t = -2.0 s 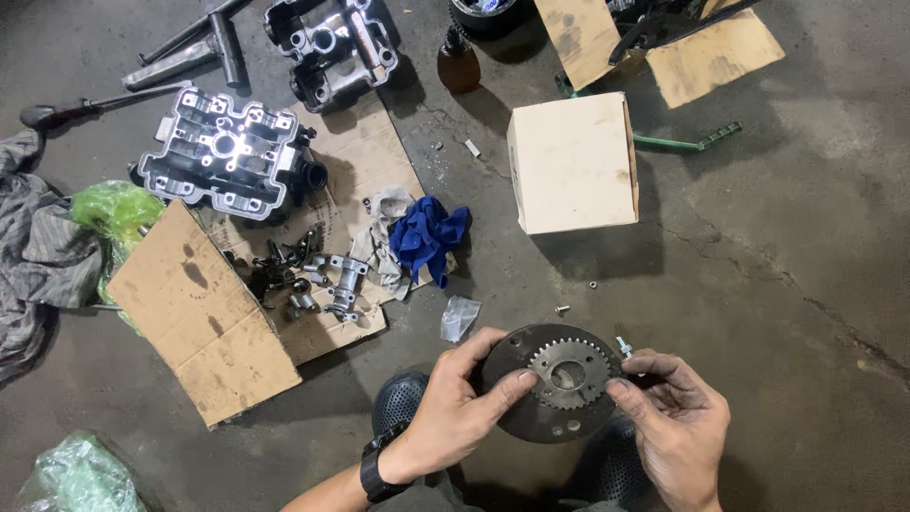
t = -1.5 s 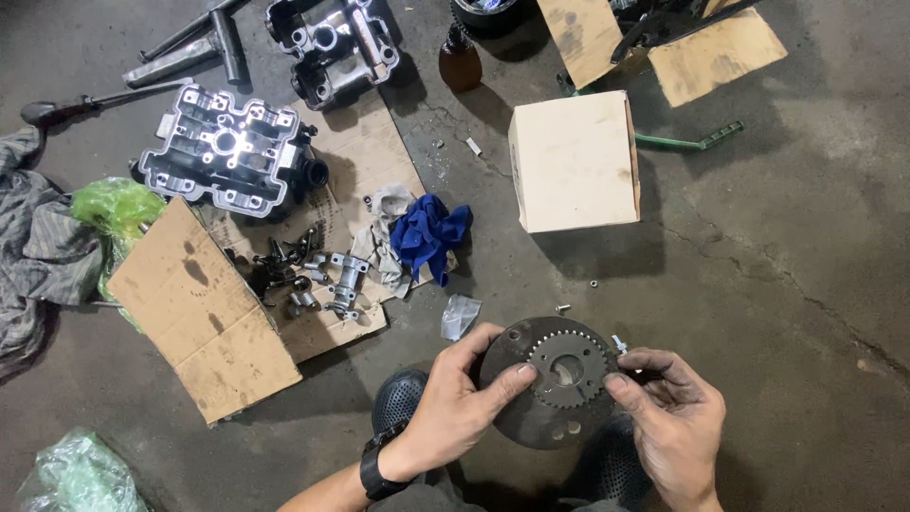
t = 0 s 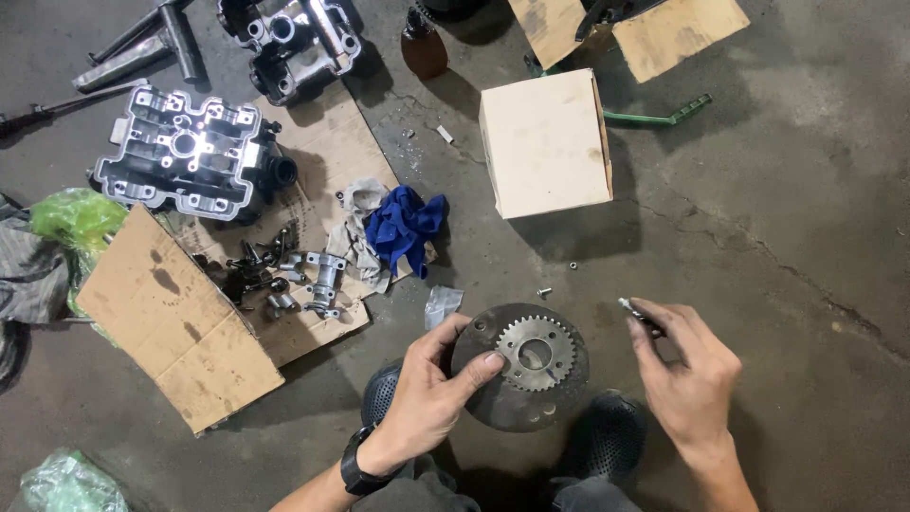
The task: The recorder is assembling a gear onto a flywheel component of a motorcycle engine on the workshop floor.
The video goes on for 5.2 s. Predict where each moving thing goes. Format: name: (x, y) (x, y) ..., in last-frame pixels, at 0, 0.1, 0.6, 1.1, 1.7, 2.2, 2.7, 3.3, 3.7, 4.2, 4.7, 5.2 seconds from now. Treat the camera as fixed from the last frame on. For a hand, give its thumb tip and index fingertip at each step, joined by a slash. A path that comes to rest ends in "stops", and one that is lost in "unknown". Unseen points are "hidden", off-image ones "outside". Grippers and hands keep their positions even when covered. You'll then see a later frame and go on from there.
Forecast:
dark round flywheel disc: (520, 367) (520, 365) (514, 364) (509, 355) (512, 357) (512, 356) (507, 352) (511, 356) (515, 359) (512, 359) (510, 354) (508, 352)
small toothed steel gear: (536, 353) (537, 350) (530, 345) (527, 337) (529, 342) (529, 341) (523, 337) (526, 342) (532, 347) (529, 349) (525, 340) (536, 322)
silver bolt with nut: (634, 311) (634, 311) (520, 351) (519, 348) (639, 331) (619, 331) (623, 331) (601, 343) (605, 345) (603, 350) (599, 334) (595, 320)
left hand: (502, 361)/(499, 345) (502, 360)/(499, 345) (504, 360)/(498, 346) (503, 355)/(495, 343) (496, 353)/(492, 342) (496, 352)/(489, 341) (492, 349)/(486, 334) (492, 353)/(485, 334) (499, 366)/(487, 346) (495, 363)/(475, 341) stops
right hand: (633, 323)/(639, 301) (638, 331)/(650, 309) (539, 376)/(535, 344) (550, 382)/(531, 349) (650, 325)/(639, 311) (594, 330)/(585, 317) (568, 357)/(583, 311) (541, 386)/(556, 301) (546, 386)/(560, 308) (543, 387)/(560, 314) (538, 384)/(579, 305) (539, 350)/(567, 307)

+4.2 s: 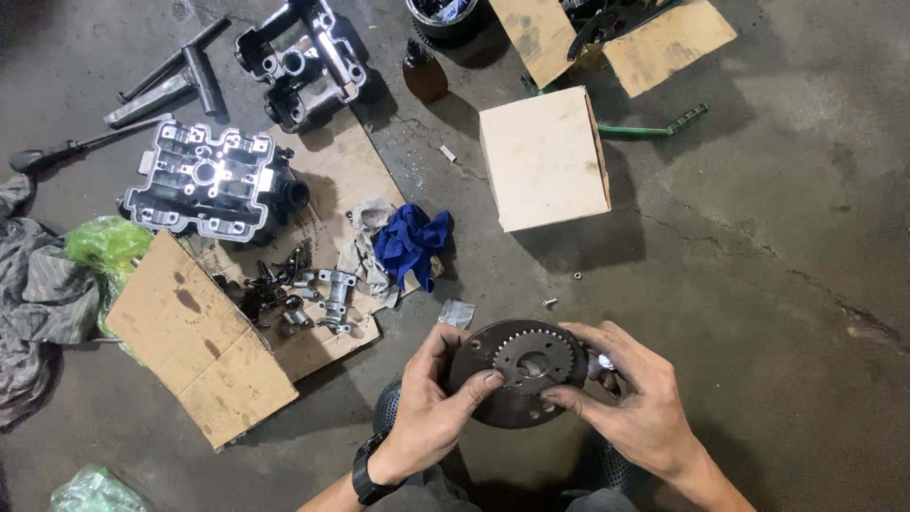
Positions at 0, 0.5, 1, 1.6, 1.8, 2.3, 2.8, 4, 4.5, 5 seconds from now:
dark round flywheel disc: (516, 373) (514, 368) (512, 365) (516, 375) (524, 367) (528, 384) (516, 380) (499, 369) (507, 368) (399, 410)
small toothed steel gear: (532, 363) (528, 353) (541, 336) (598, 295) (570, 299) hidden hidden hidden hidden (526, 329)
silver bolt with nut: (604, 363) (601, 347) (598, 334) hidden hidden hidden hidden hidden hidden hidden
left hand: (499, 376)/(480, 355) (494, 368)/(479, 348) (501, 371)/(480, 355) (490, 377)/(470, 355) (487, 381)/(467, 359) (494, 453)/(465, 462) (493, 447)/(453, 470) (466, 376)/(459, 346) (465, 362)/(458, 344) (417, 330)/(445, 359)
right hand: (546, 400)/(561, 327) (542, 397)/(579, 319) (544, 364)/(571, 322) (623, 306)/(620, 303) (596, 309)/(592, 304) (561, 338)/(559, 319) (557, 338)/(548, 313) (556, 330)/(551, 326) (561, 341)/(557, 325) (541, 335)/(540, 330)

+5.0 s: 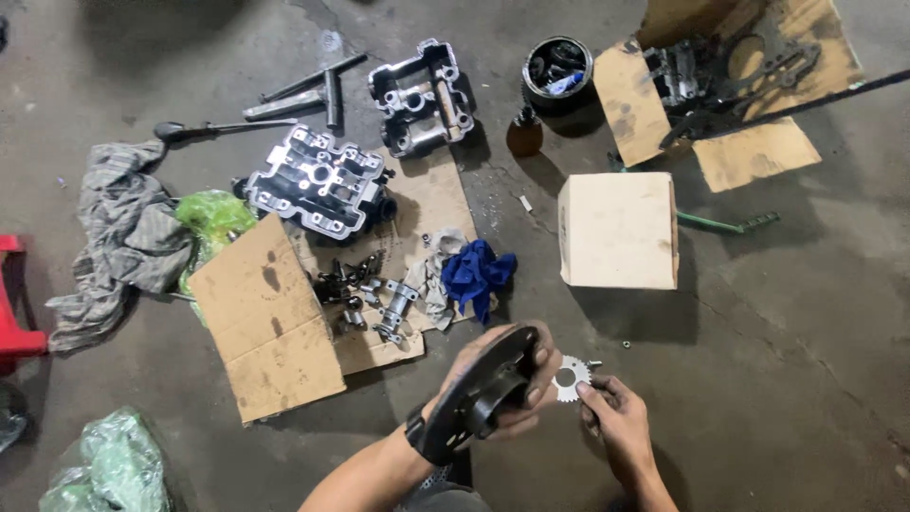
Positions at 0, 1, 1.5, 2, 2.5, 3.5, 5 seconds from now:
dark round flywheel disc: (481, 394) (545, 359) (619, 366) (623, 360) (667, 386) stops
silver bolt with nut: hidden hidden hidden (684, 366) (690, 368) (714, 375) (712, 375)
left hand: (510, 328)/(532, 357) (496, 305)/(514, 314) (596, 330)/(594, 321) (607, 350)/(621, 321) (652, 395)/(666, 358) (661, 399)/(673, 357) (661, 401)/(678, 351)
right hand: (582, 387)/(581, 384) (573, 381)/(588, 370) (695, 395)/(671, 380) (680, 373)/(660, 357) (630, 413)/(631, 396) (735, 405)/(741, 379) (716, 398)/(745, 364)

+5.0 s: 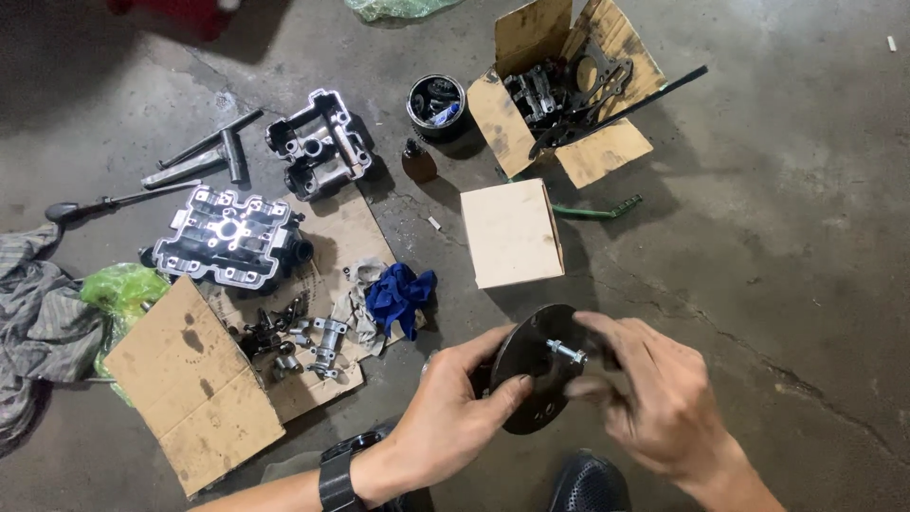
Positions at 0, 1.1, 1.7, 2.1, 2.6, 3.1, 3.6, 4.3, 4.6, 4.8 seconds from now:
dark round flywheel disc: (536, 368) (523, 337) (521, 333) (522, 336) (521, 332) (510, 318) (503, 312) (503, 322) (502, 316) (459, 307)
silver bolt with nut: (566, 351) (545, 318) (542, 312) (535, 313) (540, 312) (558, 332) hidden hidden hidden (516, 324)
left hand: (527, 382)/(538, 337) (518, 352)/(524, 305) (515, 350)/(523, 306) (514, 349)/(522, 309) (516, 348)/(520, 305) (506, 332)/(512, 297) (497, 324)/(501, 286) (496, 336)/(500, 293) (490, 330)/(495, 287) (435, 309)/(445, 272)
right hand: (572, 370)/(587, 337) (548, 331)/(578, 325) (545, 332)/(550, 301) (552, 337)/(553, 315) (555, 323)/(558, 310) (553, 335)/(553, 320) (500, 333)/(505, 315) (443, 373)/(450, 341) (468, 376)/(472, 356) (536, 366)/(530, 364)

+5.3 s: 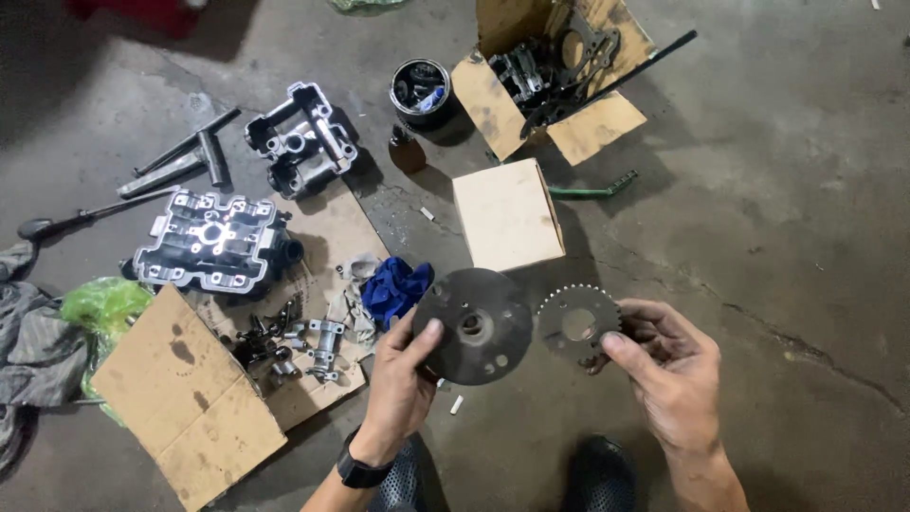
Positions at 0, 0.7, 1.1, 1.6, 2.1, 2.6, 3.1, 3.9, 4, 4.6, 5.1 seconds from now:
dark round flywheel disc: (473, 326) (488, 339) (493, 342) (498, 344) (506, 351) stops
small toothed steel gear: (577, 323) (553, 332) (551, 339) (565, 328) (523, 341) (513, 336) (515, 337) (515, 334) (516, 333) (517, 342) (517, 343)
left hand: (433, 323)/(449, 299) (453, 337)/(470, 311) (464, 342)/(470, 316) (478, 346)/(482, 320) (491, 356)/(492, 332) (482, 347)/(484, 324) (482, 347)/(487, 327) (488, 358)/(487, 330) (490, 358)/(490, 329) (496, 369)/(488, 327) (489, 358)/(488, 328)
right hand: (613, 339)/(616, 305) (583, 354)/(590, 320) (573, 345)/(574, 317) (594, 332)/(592, 320) (553, 348)/(558, 331) (575, 336)/(576, 320) (525, 385)/(550, 304) (540, 369)/(551, 311) (544, 367)/(552, 313) (543, 375)/(547, 320) (546, 374)/(545, 319)

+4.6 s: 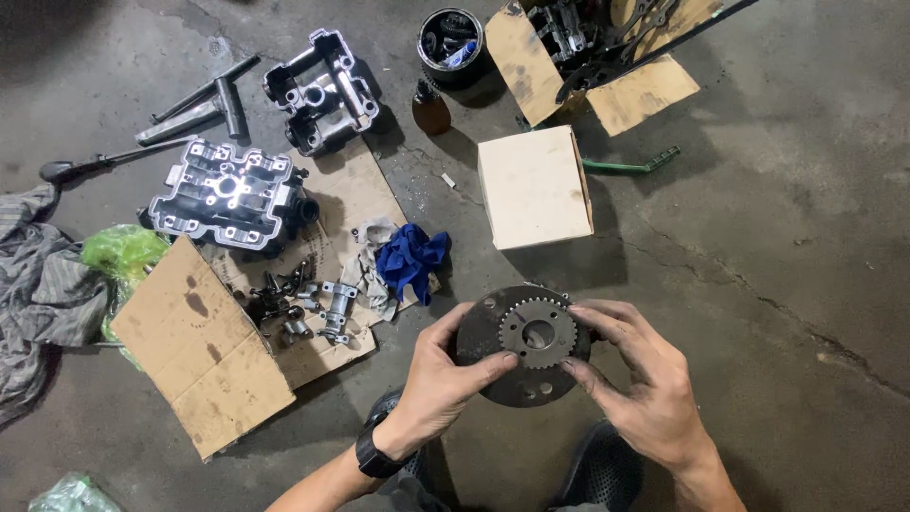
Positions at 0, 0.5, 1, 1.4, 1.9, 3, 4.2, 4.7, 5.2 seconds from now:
dark round flywheel disc: (522, 346) (520, 345) (521, 344) (521, 344) (520, 346) (499, 324) (517, 342) stops
small toothed steel gear: (537, 333) (537, 334) (538, 334) (539, 331) (539, 332) (515, 307) (538, 318) (536, 318) (536, 328)
silver bolt with nut: hidden hidden hidden hidden hidden hidden (518, 326) (526, 330) (537, 335)
left hand: (514, 361)/(507, 315) (507, 348)/(507, 316) (507, 348)/(506, 319) (508, 347)/(504, 318) (506, 344)/(506, 318) (484, 321)/(482, 298) (512, 345)/(508, 324) stops
right hand: (564, 370)/(572, 313) (566, 369)/(571, 311) (566, 369)/(573, 312) (566, 368)/(573, 312) (567, 367)/(574, 312) (533, 311)/(534, 286) (566, 360)/(528, 321) (542, 349)/(546, 317) (540, 358)/(551, 322)

